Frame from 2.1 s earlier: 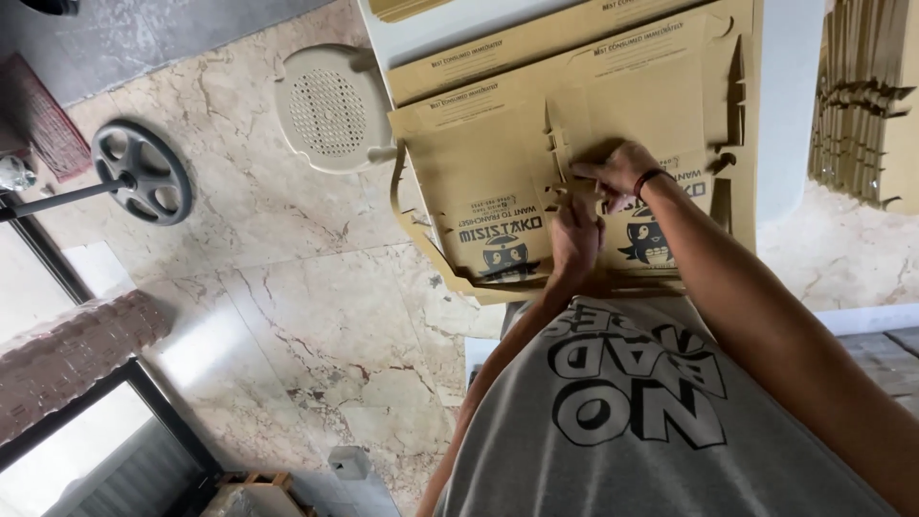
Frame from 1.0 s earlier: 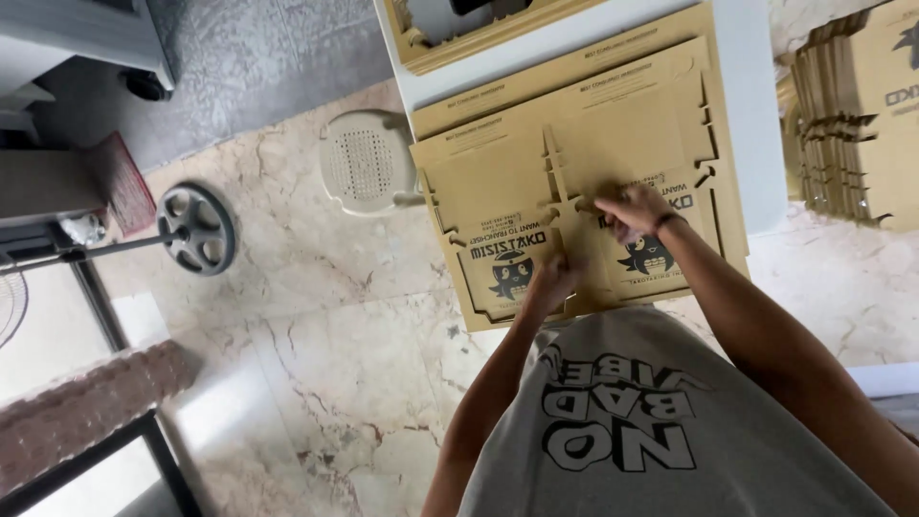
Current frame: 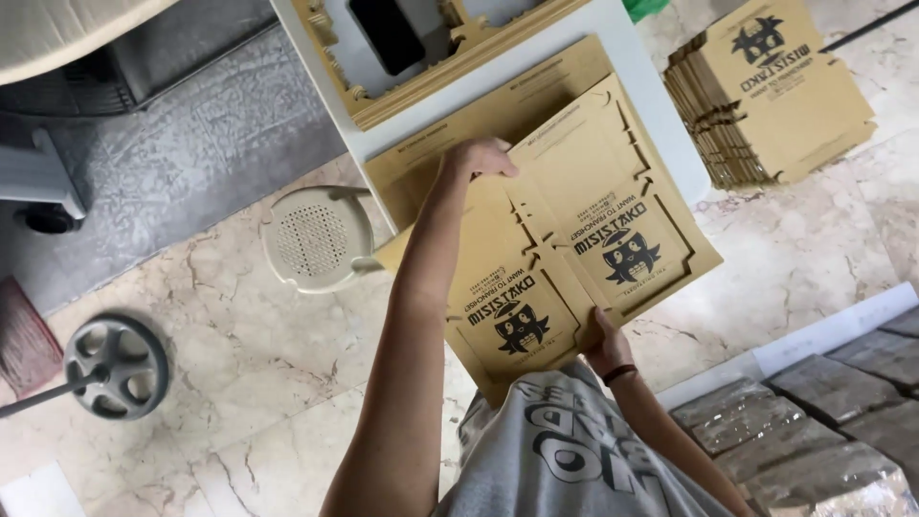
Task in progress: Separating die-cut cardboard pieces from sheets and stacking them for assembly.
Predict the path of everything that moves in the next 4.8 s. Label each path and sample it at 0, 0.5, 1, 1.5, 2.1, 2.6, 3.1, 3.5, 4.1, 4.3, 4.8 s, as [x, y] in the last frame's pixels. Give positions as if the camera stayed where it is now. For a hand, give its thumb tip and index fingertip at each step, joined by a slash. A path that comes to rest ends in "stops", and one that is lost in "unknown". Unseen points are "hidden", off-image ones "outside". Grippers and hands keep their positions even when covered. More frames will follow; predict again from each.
printed die-cut cardboard sheets: [553, 237] [652, 175] [544, 238] [545, 233] [559, 230] [542, 208] [540, 209] [536, 213] [544, 215] stops
left hand: [514, 171]/[508, 153] [495, 194]/[493, 170] [552, 321]/[553, 322] [548, 333]/[544, 328] [501, 365]/[461, 379] [483, 355]/[452, 354] [669, 228]/[629, 183] [674, 234]/[628, 181] [681, 230]/[638, 175] [685, 228]/[636, 176] [671, 228]/[634, 178]
right hand: [596, 301]/[594, 300] [750, 232]/[756, 223] [529, 166]/[539, 153] [670, 181]/[682, 166] [697, 213]/[698, 207] [691, 241]/[687, 244] [687, 241]/[687, 245] [681, 246]/[695, 259] [689, 240]/[693, 253] [687, 242]/[683, 244] [686, 240]/[691, 243]

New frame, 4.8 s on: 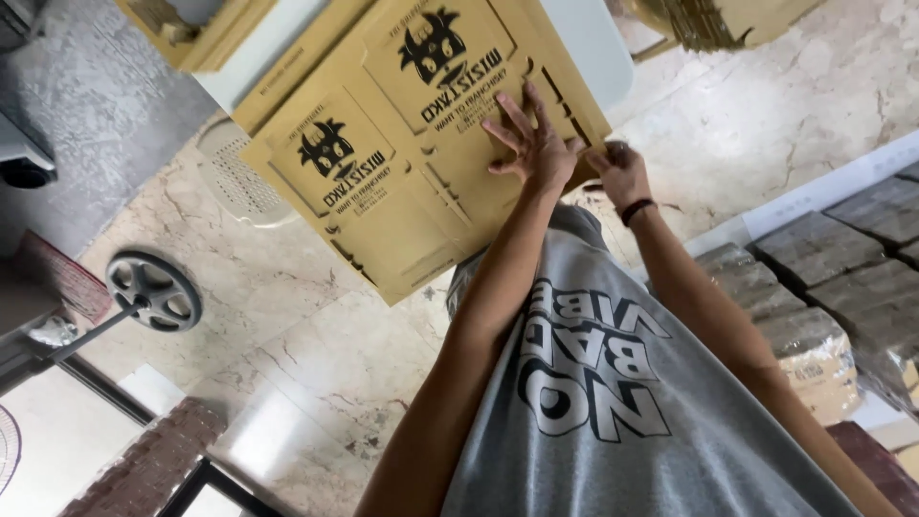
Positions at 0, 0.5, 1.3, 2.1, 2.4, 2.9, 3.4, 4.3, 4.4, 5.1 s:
printed die-cut cardboard sheets: [425, 144] [427, 143] [429, 141] [430, 140] [428, 136] [428, 147] [429, 156] [441, 160] [437, 160] [442, 175]
left hand: [575, 142]/[522, 89] [561, 168]/[531, 97] [553, 172]/[534, 97] [544, 166]/[536, 99] [566, 173]/[530, 89] [511, 172]/[536, 119] [488, 196]/[542, 185] [482, 197]/[530, 169] [484, 196]/[529, 168] [474, 197]/[532, 178]
right hand: [590, 156]/[597, 158] [586, 160]/[593, 154] [582, 166]/[600, 177] [574, 170]/[590, 171] [573, 184]/[586, 196] [579, 176]/[580, 188] [514, 210]/[514, 229] [472, 238]/[482, 256] [473, 235]/[479, 254] [490, 230]/[502, 225]

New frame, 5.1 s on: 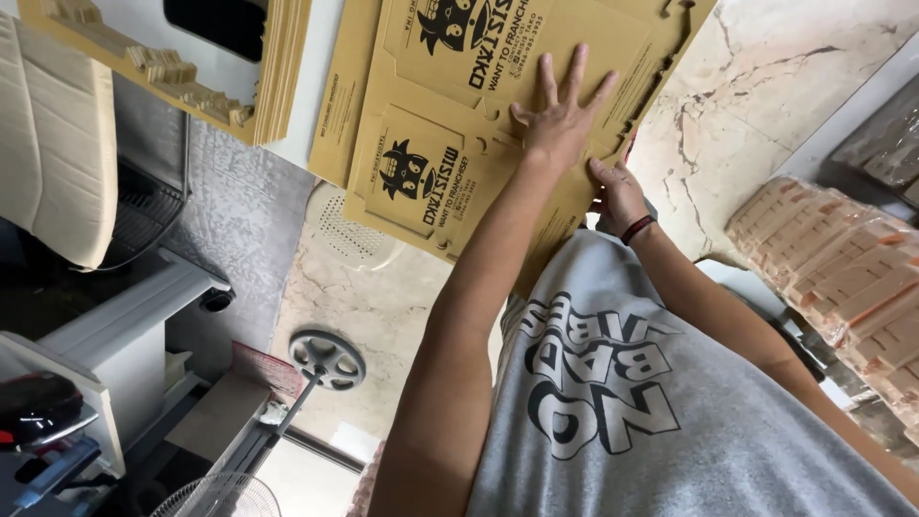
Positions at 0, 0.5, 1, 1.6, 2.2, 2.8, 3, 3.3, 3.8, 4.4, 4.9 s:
printed die-cut cardboard sheets: [510, 126] [505, 118] [506, 112] [501, 111] [496, 86] [500, 95] [494, 74] [483, 86] [465, 117] [456, 118] [470, 105]
left hand: [554, 131]/[615, 73] [559, 128]/[612, 67] [547, 107]/[609, 58] [585, 118]/[598, 35] [602, 109]/[592, 12] [671, 82]/[647, 55] [671, 68]/[649, 47] [651, 86]/[633, 72] [588, 114]/[572, 93] [594, 97]/[589, 80] [672, 68]/[645, 31]
right hand: [589, 160]/[601, 152] [581, 157]/[587, 180] [579, 152]/[586, 143] [582, 142]/[581, 155] [586, 146]/[594, 128] [622, 130]/[620, 125] [691, 70]/[677, 80] [648, 33]/[647, 53] outside outside unknown

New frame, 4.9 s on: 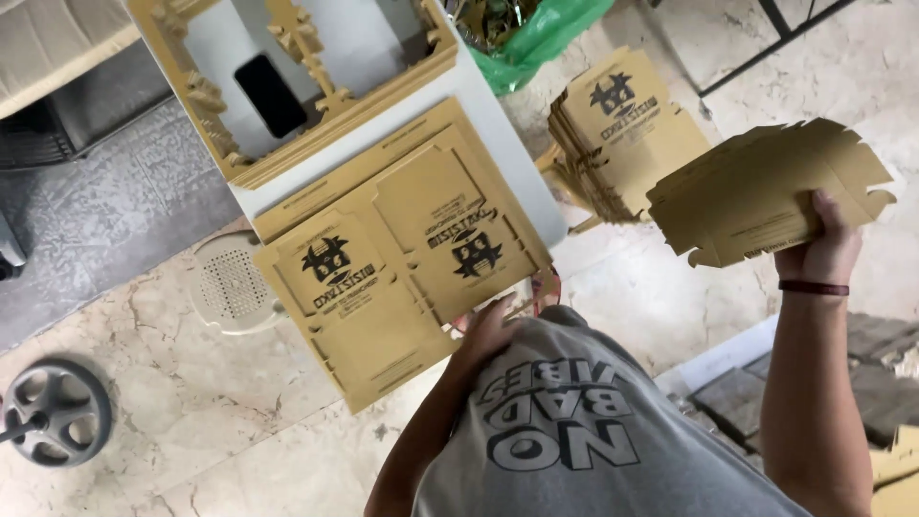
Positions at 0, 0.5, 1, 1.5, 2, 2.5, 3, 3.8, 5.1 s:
printed die-cut cardboard sheets: [402, 266] [407, 262] [407, 262] [407, 262] [407, 262] [409, 263] [401, 274] [420, 278] [421, 274]
printed cardboard box blank: [768, 194] [672, 116] [622, 149] [622, 149] [622, 149] [622, 149] hidden hidden hidden
left hand: [520, 318]/[515, 291] [447, 408]/[419, 390] [495, 421]/[477, 415] [493, 449]/[475, 450] [423, 405]/[396, 420] [354, 399]/[335, 389] [358, 356]/[323, 333] [432, 333]/[389, 294] [424, 328]/[454, 322]
right hand: [820, 191]/[827, 160] [777, 144]/[772, 129] [623, 263]/[622, 258] [573, 173]/[585, 156] [588, 228]/[583, 237] [457, 332]/[449, 336] [433, 337]/[434, 333] [444, 343]/[444, 343] [451, 336]/[468, 340]

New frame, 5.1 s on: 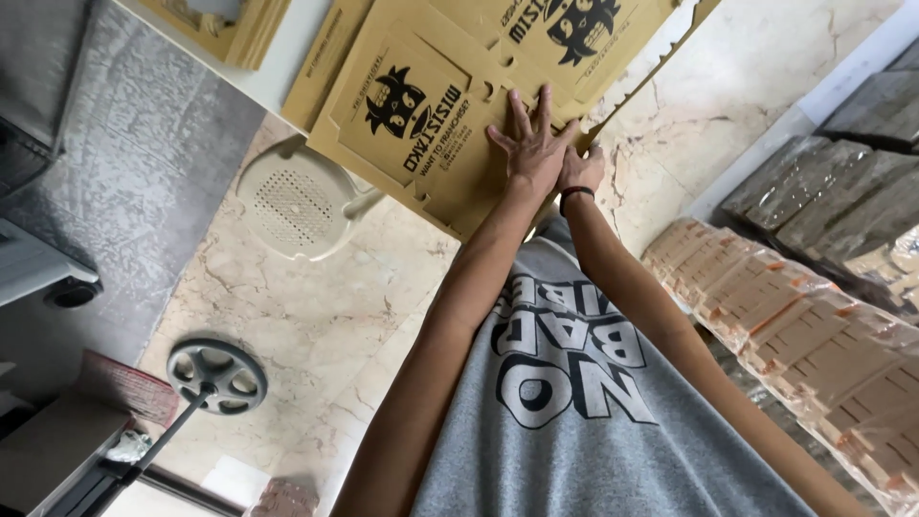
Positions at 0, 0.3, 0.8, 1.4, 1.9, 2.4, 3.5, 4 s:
printed die-cut cardboard sheets: [510, 79] [510, 79] [503, 79] [504, 71] [501, 78] [501, 74] [495, 129] [485, 129]
left hand: [544, 144]/[577, 121] [557, 134]/[591, 93] [575, 132]/[580, 134] [587, 134]/[599, 121] [560, 160]/[502, 107] [535, 171]/[504, 114] [481, 212]/[532, 187] [485, 224]/[528, 186]
right hand: [571, 145]/[587, 144] [573, 150]/[575, 152] [572, 147]/[575, 154] [570, 145]/[578, 148] [564, 151]/[570, 159] [562, 161]/[577, 162] [512, 224]/[521, 248] [508, 254]/[509, 253]

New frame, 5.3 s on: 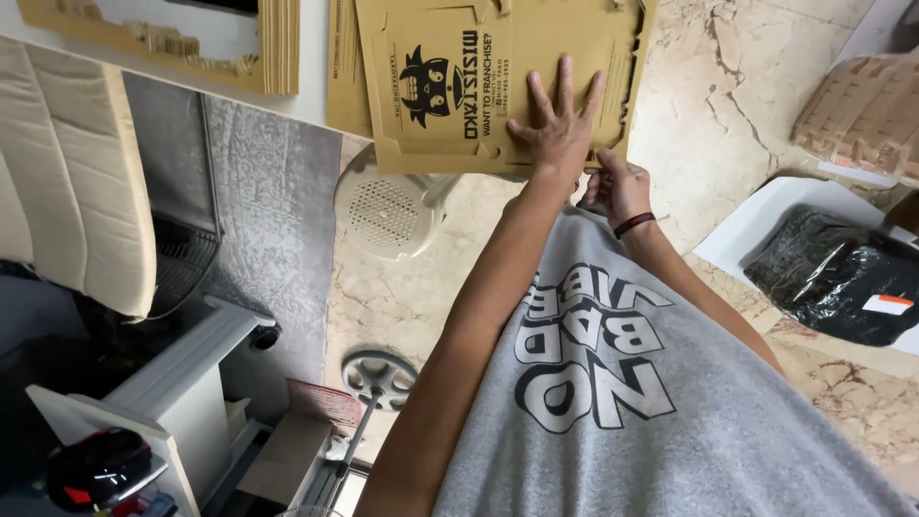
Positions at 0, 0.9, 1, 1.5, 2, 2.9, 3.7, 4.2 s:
printed die-cut cardboard sheets: [510, 50] [495, 21] [496, 22] [499, 27] [492, 22] [491, 19] outside outside
left hand: [582, 143]/[602, 70] [558, 144]/[597, 72] [558, 143]/[597, 72] [568, 143]/[599, 71] [575, 140]/[549, 53] [601, 132]/[548, 50] [648, 126]/[607, 125] [627, 138]/[612, 140]
right hand: [600, 147]/[598, 172] [592, 148]/[602, 177] [595, 147]/[602, 178] [598, 142]/[599, 179] [594, 161]/[601, 175] [600, 130]/[595, 158] [590, 153]/[583, 190] [716, 104]/[717, 66]

